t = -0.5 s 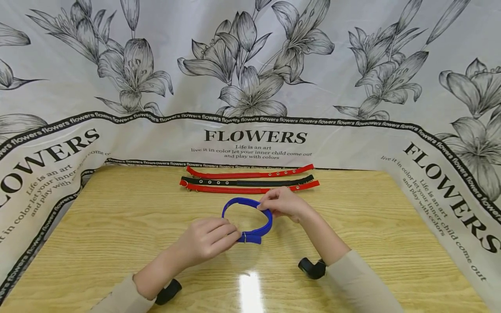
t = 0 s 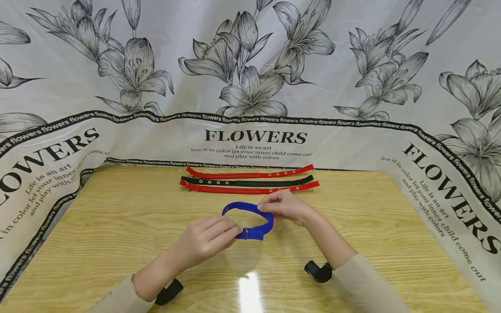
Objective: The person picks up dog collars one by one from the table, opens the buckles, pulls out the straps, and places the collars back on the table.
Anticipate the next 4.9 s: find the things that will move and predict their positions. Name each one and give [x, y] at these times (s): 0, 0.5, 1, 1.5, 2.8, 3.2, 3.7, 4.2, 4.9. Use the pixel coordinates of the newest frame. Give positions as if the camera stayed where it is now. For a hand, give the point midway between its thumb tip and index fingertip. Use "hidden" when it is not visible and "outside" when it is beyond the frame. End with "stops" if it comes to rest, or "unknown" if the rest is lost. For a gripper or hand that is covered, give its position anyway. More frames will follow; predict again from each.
blue dog collar: [248, 220] [250, 225] [254, 230] [254, 232] [251, 239] [240, 229] [243, 223] stops
left hand: [248, 231] [250, 231] [254, 231] [254, 229] [241, 212] [248, 216] [256, 219] [252, 218] [248, 218]
right hand: [266, 207] [270, 206] [255, 234] [258, 228] [261, 217] [266, 211] [267, 205] [274, 200] [281, 198]

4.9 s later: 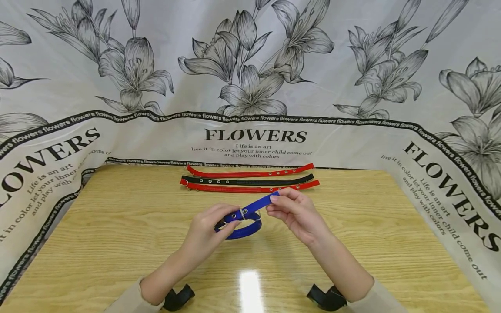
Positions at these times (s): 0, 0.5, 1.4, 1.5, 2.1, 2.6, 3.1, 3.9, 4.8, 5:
blue dog collar: [242, 220] [238, 220] [242, 224] [244, 223] [250, 216] [251, 213] [250, 216] [245, 228] stops
left hand: [248, 216] [243, 217] [246, 210] [244, 210] [238, 214] [234, 212] [235, 217] [242, 219] stops
right hand: [281, 196] [289, 192] [261, 217] [262, 216] [272, 209] [278, 202] [274, 206] [267, 212] [275, 207] [273, 209]

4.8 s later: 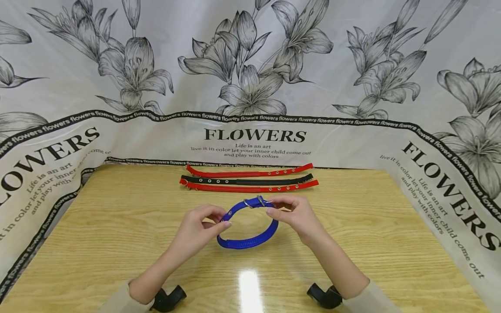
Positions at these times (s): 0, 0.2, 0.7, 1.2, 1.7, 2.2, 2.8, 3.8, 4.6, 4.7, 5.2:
blue dog collar: [247, 223] [248, 226] [248, 232] [249, 232] [250, 231] [250, 234] [248, 223] [251, 194] [247, 194] [247, 195] [245, 201]
left hand: [238, 220] [241, 218] [252, 218] [253, 221] [249, 221] [229, 207] [200, 189] [185, 185] [190, 188] [190, 188] [187, 190]
right hand: [274, 206] [272, 209] [265, 214] [264, 218] [273, 218] [286, 212] [310, 193] [336, 175] [329, 184] [327, 185] [321, 189]

